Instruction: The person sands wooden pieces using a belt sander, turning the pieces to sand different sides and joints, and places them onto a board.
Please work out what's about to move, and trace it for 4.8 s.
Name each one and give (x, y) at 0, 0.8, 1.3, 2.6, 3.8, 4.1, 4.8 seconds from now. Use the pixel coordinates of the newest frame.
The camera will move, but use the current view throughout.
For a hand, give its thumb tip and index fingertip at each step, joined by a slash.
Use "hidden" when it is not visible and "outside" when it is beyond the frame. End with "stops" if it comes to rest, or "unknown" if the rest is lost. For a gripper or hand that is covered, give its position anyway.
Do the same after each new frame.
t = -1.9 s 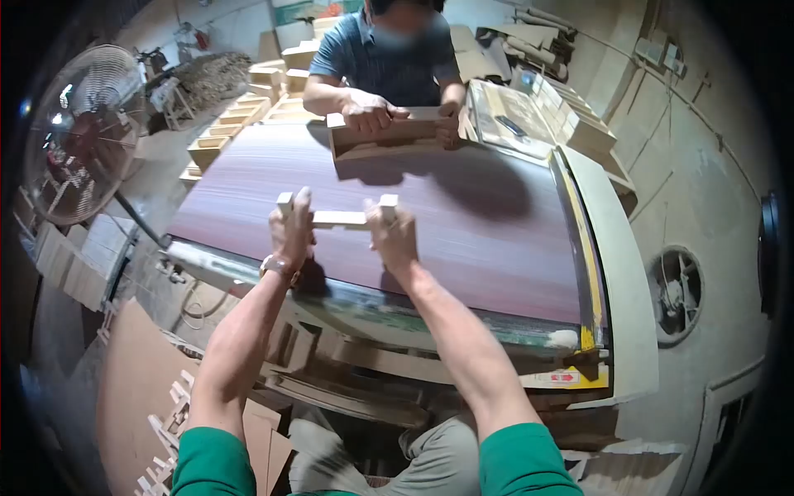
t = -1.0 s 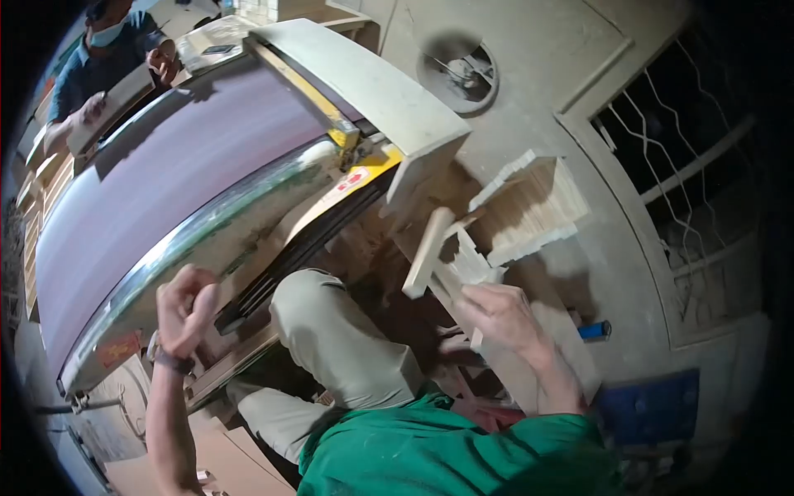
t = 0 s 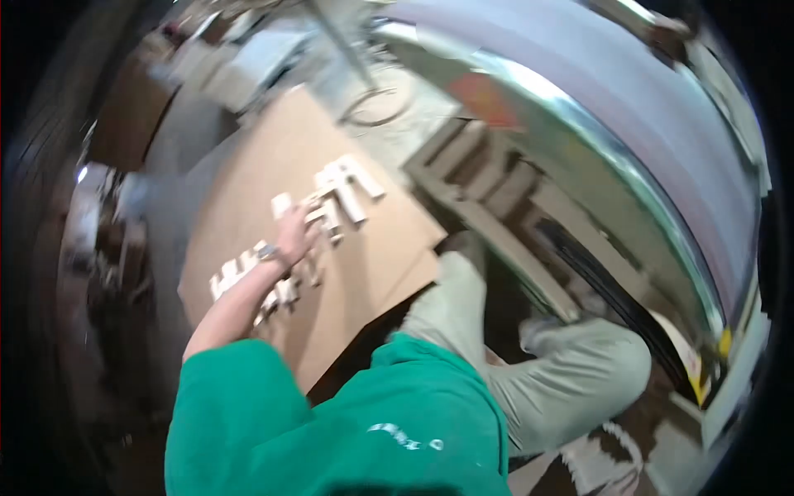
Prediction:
H-shaped wooden piece: (310, 217) (344, 175) (700, 225) (596, 110) (711, 180) (642, 91) (685, 147)
left hand: (318, 226)/(314, 207) (315, 192)/(318, 184) (685, 215)/(690, 210) (547, 72)/(560, 75) (706, 171)/(704, 164) (627, 85)/(633, 81) (670, 86)/(659, 74)
right hand: (633, 473)/(640, 473) (673, 344)/(686, 320) (708, 247)/(715, 234) (616, 130)/(606, 137) (713, 188)/(714, 187) (648, 103)/(648, 98) (696, 178)/(723, 150)

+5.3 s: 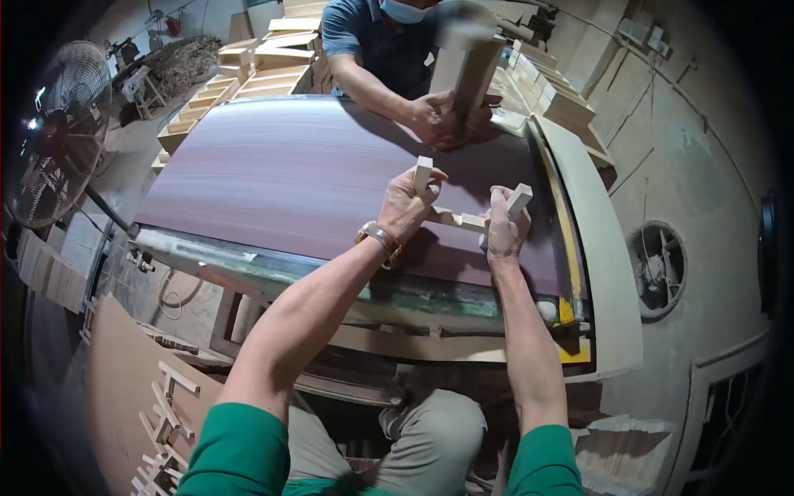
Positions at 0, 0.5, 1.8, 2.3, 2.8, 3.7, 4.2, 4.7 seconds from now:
H-shaped wooden piece: (458, 219) (279, 214) (436, 189) (249, 217) outside (573, 456) hidden hidden
left hand: (436, 186)/(445, 181) (250, 185)/(255, 177) (409, 158)/(408, 185) (212, 189)/(217, 218) outside/(426, 457) (205, 394)/(203, 392) (167, 427)/(153, 413) (163, 436)/(157, 430)
right hand: (497, 190)/(493, 189) (302, 186)/(311, 185) (469, 177)/(469, 203) (280, 204)/(284, 217) outside (566, 469)/(571, 472) (565, 450)/(574, 445) (509, 424)/(519, 411)

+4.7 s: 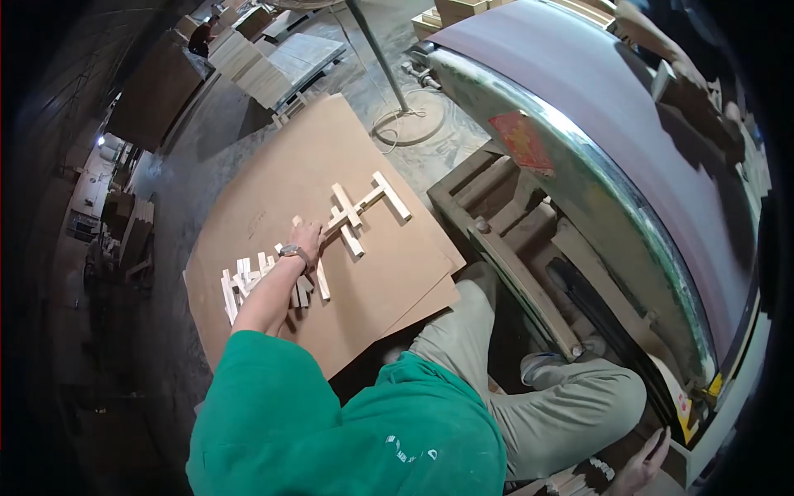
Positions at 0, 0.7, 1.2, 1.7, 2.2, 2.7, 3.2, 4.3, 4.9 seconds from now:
H-shaped wooden piece: (328, 231) (705, 271) (722, 255) (631, 141) (708, 211) (731, 267) (711, 199) (733, 255) (691, 162)
left hand: (323, 238)/(319, 229) (688, 256)/(697, 251) (719, 249)/(716, 243) (609, 130)/(612, 127) (688, 169)/(670, 161) (731, 241)/(731, 217) (701, 187)/(700, 184) (736, 198)/(724, 205) (683, 115)/(675, 122)
right hand: (659, 433)/(667, 429) (701, 288)/(712, 273) (724, 269)/(726, 265) (640, 153)/(639, 155) (748, 224)/(727, 208) (726, 285)/(732, 278) (715, 212)/(716, 207) (751, 267)/(748, 257) (713, 162)/(707, 167)

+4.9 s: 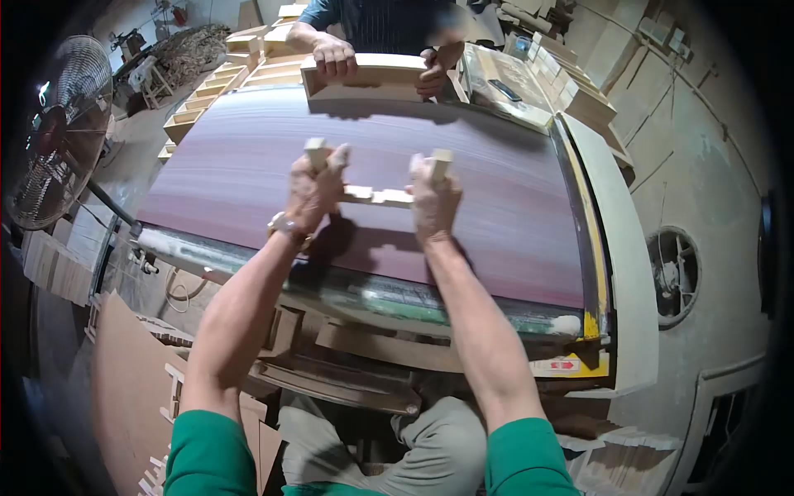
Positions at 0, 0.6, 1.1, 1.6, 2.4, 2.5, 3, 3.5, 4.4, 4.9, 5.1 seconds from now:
H-shaped wooden piece: (376, 196) (364, 323) (495, 232) (437, 181) outside outside (583, 487) hidden hidden hidden hidden
H-shaped wooden piece: (175, 394) (175, 394) (175, 394) (175, 394) hidden hidden hidden hidden (180, 391) (242, 375) (340, 341)
left hand: (345, 148)/(342, 162) (323, 234)/(325, 259) (433, 172)/(470, 210) (359, 131)/(401, 173) outside/(446, 474) (414, 490)/(470, 479) (361, 359)/(363, 379) (241, 406)/(238, 409) (180, 413)/(175, 408) (215, 404)/(212, 394) (308, 351)/(313, 339)
right hand: (418, 159)/(414, 170) (440, 321)/(401, 316) (539, 219)/(528, 245) (479, 167)/(470, 195) outside outside outside (579, 485)/(583, 483) (530, 456)/(543, 440) (313, 432)/(264, 415) (376, 353)/(360, 344)

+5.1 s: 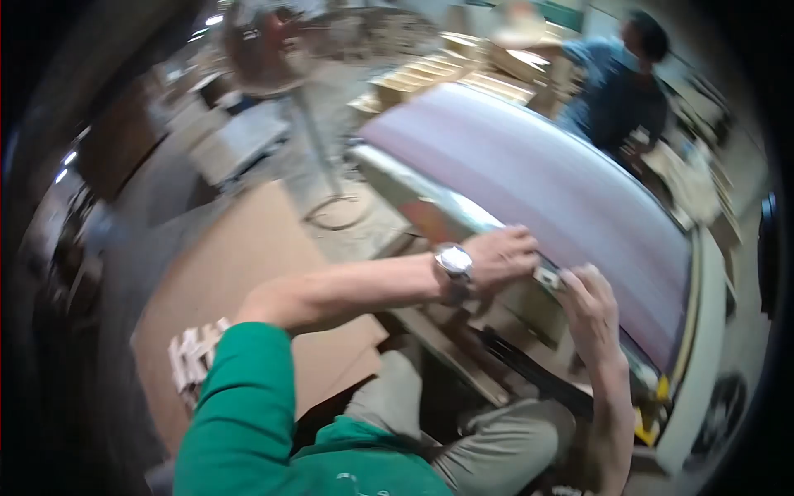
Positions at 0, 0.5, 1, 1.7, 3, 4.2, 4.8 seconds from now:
H-shaped wooden piece: (547, 277) (635, 272) (544, 203) (590, 280) (500, 228) (569, 208) (561, 269)
left hand: (519, 276)/(530, 267) (625, 265)/(621, 266) (532, 190)/(533, 190) (584, 229)/(571, 245) (500, 196)/(496, 171) (564, 159)/(557, 174) (577, 203)/(561, 212)
right hand: (565, 294)/(566, 278) (641, 287)/(644, 279) (554, 210)/(560, 214) (642, 291)/(657, 273) (531, 236)/(532, 241) (604, 202)/(601, 199) (607, 293)/(597, 266)

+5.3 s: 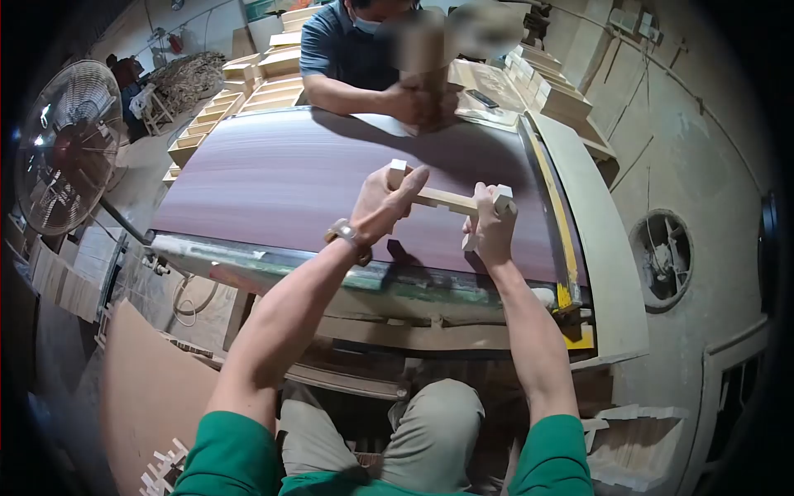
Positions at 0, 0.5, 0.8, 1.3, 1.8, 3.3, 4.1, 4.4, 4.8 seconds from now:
H-shaped wooden piece: (444, 201) (380, 174) (272, 203) (434, 462) (580, 471) hidden hidden hidden hidden
H-shaped wooden piece: hidden hidden hidden hidden hidden hidden (411, 284) (441, 244) (448, 201)
left hand: (422, 169)/(416, 187) (352, 142)/(349, 167) (242, 173)/(247, 198) (420, 453)/(418, 397) (354, 374)/(347, 372) unknown
right hand: (480, 184)/(478, 204) (410, 158)/(409, 179) (303, 187)/(305, 195) (446, 493)/(430, 470) (572, 490)/(576, 491) unknown

